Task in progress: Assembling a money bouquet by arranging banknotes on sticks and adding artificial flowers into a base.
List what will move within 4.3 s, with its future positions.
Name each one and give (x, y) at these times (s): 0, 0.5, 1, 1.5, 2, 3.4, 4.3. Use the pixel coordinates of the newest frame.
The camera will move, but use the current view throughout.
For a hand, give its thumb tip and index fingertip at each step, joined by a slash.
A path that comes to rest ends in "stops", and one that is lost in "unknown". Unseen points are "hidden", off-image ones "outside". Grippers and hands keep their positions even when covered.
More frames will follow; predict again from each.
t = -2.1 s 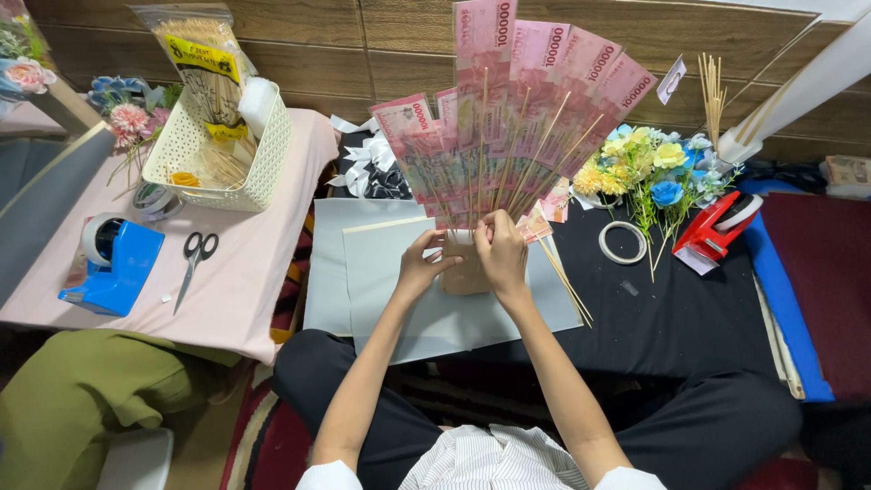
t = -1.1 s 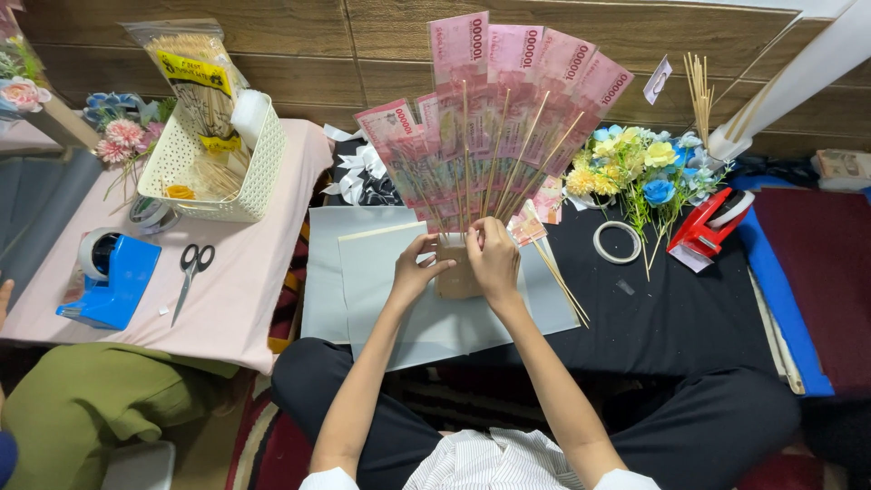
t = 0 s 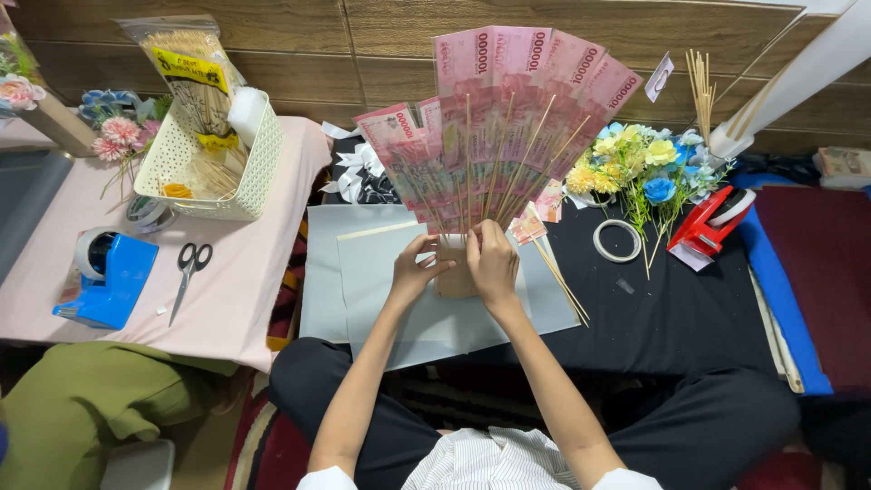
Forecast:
pink banknote on a stick: (467, 114) (467, 114) (454, 111) (444, 107) (423, 104) hidden (476, 116)
pink banknote on a stick: (529, 233) (529, 233) (529, 233) (529, 233) (539, 225) (437, 82) (421, 97)
right hand: (471, 233)/(476, 236) (470, 233)/(475, 236) (511, 230)/(512, 229) (585, 282)/(585, 281) (584, 298)/(582, 301) (458, 217)/(458, 215) (456, 222)/(456, 222)

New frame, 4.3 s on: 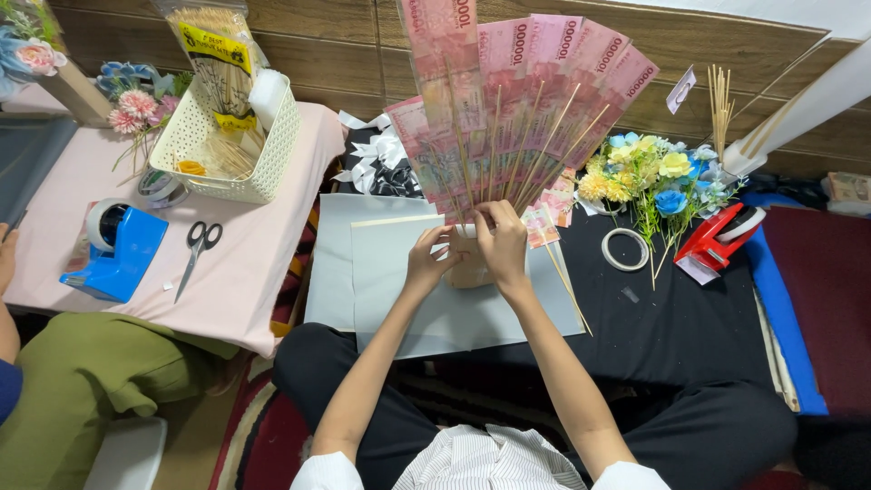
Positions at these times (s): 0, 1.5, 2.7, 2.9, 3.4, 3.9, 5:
pink banknote on a stick: (449, 84) (448, 102) (441, 106) (438, 108) (444, 111) (441, 119) (439, 117)
right hand: (473, 214)/(473, 214) (479, 224)/(478, 229) (474, 218)/(478, 227) (473, 219)/(477, 228) (477, 221)/(478, 230) (475, 227)/(479, 235) (488, 220)/(494, 219)

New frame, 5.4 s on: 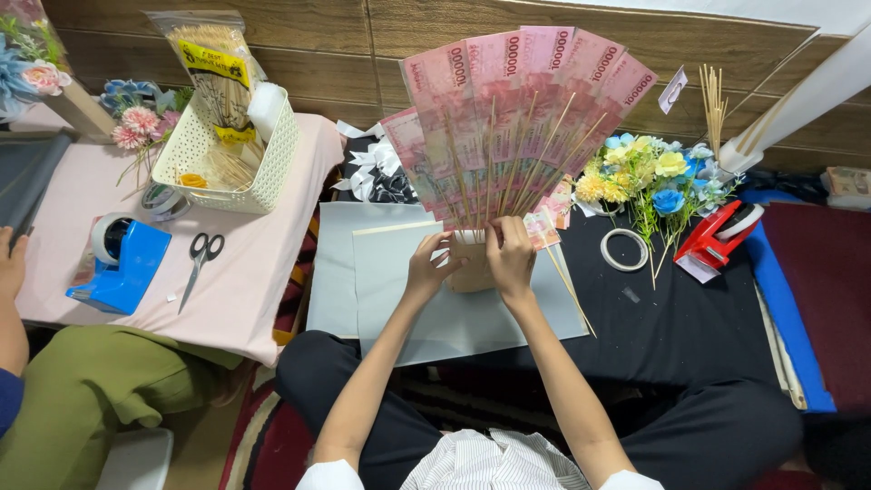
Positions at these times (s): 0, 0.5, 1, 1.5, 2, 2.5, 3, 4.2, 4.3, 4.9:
pink banknote on a stick: (446, 122) (440, 124) (434, 125) stops
right hand: (486, 224)/(490, 229) (485, 224)/(479, 227) (489, 226)/(472, 227) (478, 226)/(472, 224) (475, 226)/(470, 223) (477, 221)/(469, 223) (474, 221)/(470, 221) (459, 180)/(469, 179) (459, 180)/(470, 179) (494, 187)/(499, 186)

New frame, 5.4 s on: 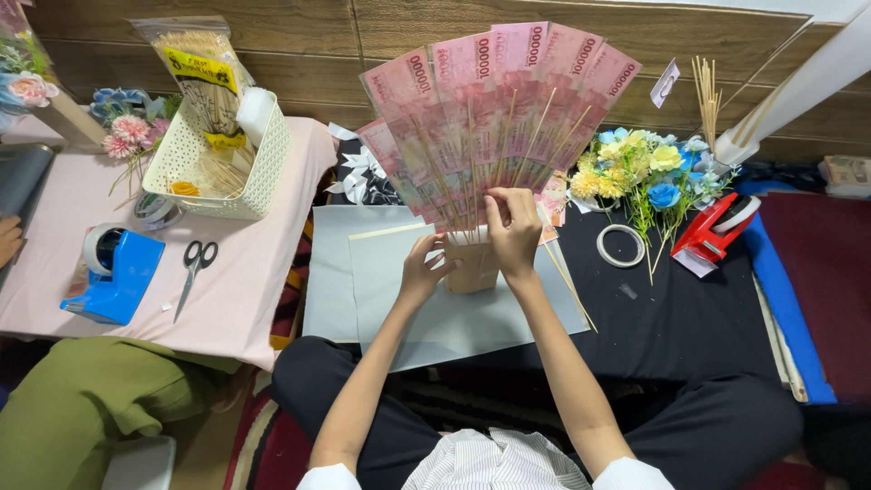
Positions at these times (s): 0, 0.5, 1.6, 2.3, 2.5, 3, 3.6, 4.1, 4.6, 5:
pink banknote on a stick: (470, 116) (462, 117) (450, 96) (453, 108) (434, 104) (468, 89) (467, 95) (444, 104) stops
pink banknote on a stick: (415, 128) (412, 130) (409, 107) (412, 115) (395, 112) (425, 97) (421, 105) hidden hidden hidden
pink banknote on a stick: (547, 237) (547, 237) (547, 237) (543, 227) (547, 226) (598, 178) (545, 105) (387, 87) (376, 94) (376, 95)
left hand: (461, 264)/(446, 234) (464, 264)/(447, 234) (472, 261)/(451, 233) (455, 279)/(433, 248) (453, 272)/(429, 242) (462, 259)/(442, 227) (458, 263)/(440, 235) stops
right hand: (486, 196)/(488, 193) (476, 198)/(477, 194) (503, 266)/(508, 245) (587, 293)/(587, 298) (597, 293)/(595, 298) (593, 281)/(594, 276) (539, 223)/(538, 220) (443, 203)/(443, 201) (441, 209)/(440, 208) (443, 207)/(442, 208)

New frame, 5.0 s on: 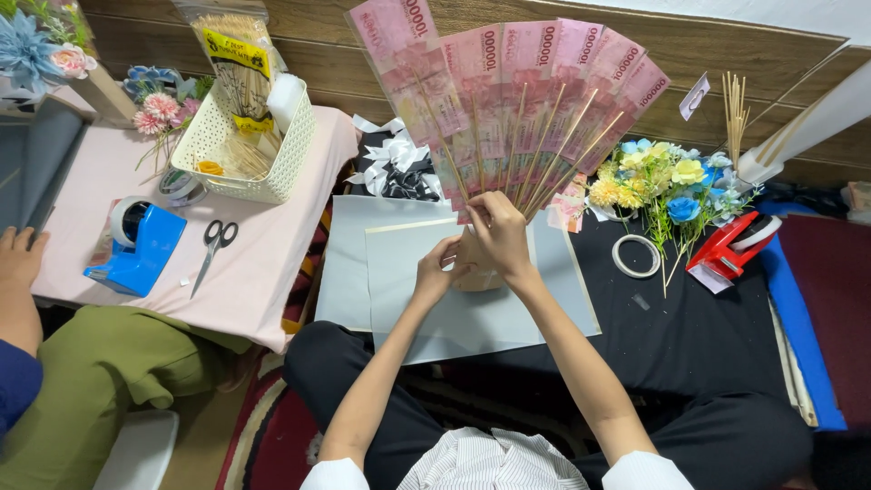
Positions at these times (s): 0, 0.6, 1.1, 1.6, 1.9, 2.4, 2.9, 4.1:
pink banknote on a stick: (415, 90) (425, 88) (435, 91) (427, 99) (428, 99) (439, 97) (441, 95) (431, 82)
right hand: (469, 208)/(468, 209) (473, 210)/(475, 212) (478, 214)/(481, 218) (480, 218)/(482, 223) (478, 218)/(481, 223) (472, 206)/(475, 205) (474, 204)/(474, 208) (472, 191)/(472, 195)

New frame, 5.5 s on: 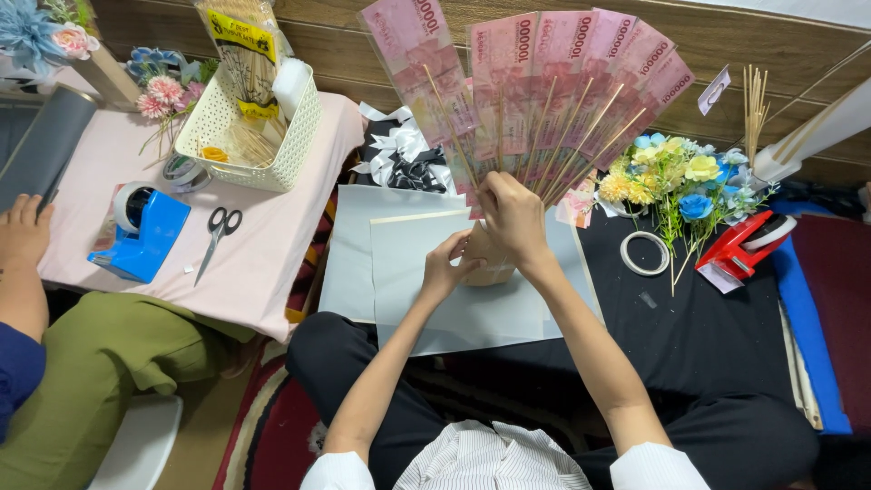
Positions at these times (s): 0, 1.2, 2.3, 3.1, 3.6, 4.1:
pink banknote on a stick: (502, 99) (504, 97) (497, 99) (488, 97) (474, 96) (429, 99)
pink banknote on a stick: (426, 79) (448, 93) (449, 111) (441, 111) (426, 109) (385, 118)
left hand: (484, 265)/(475, 229) (484, 263)/(474, 228) (485, 263)/(474, 230) (481, 263)/(471, 229) (481, 261)/(469, 229) (480, 254)/(456, 222)
right hand: (480, 191)/(486, 197) (489, 202)/(494, 211) (492, 212)/(496, 218) (487, 214)/(493, 216) (484, 214)/(485, 210) (496, 257)/(499, 238)

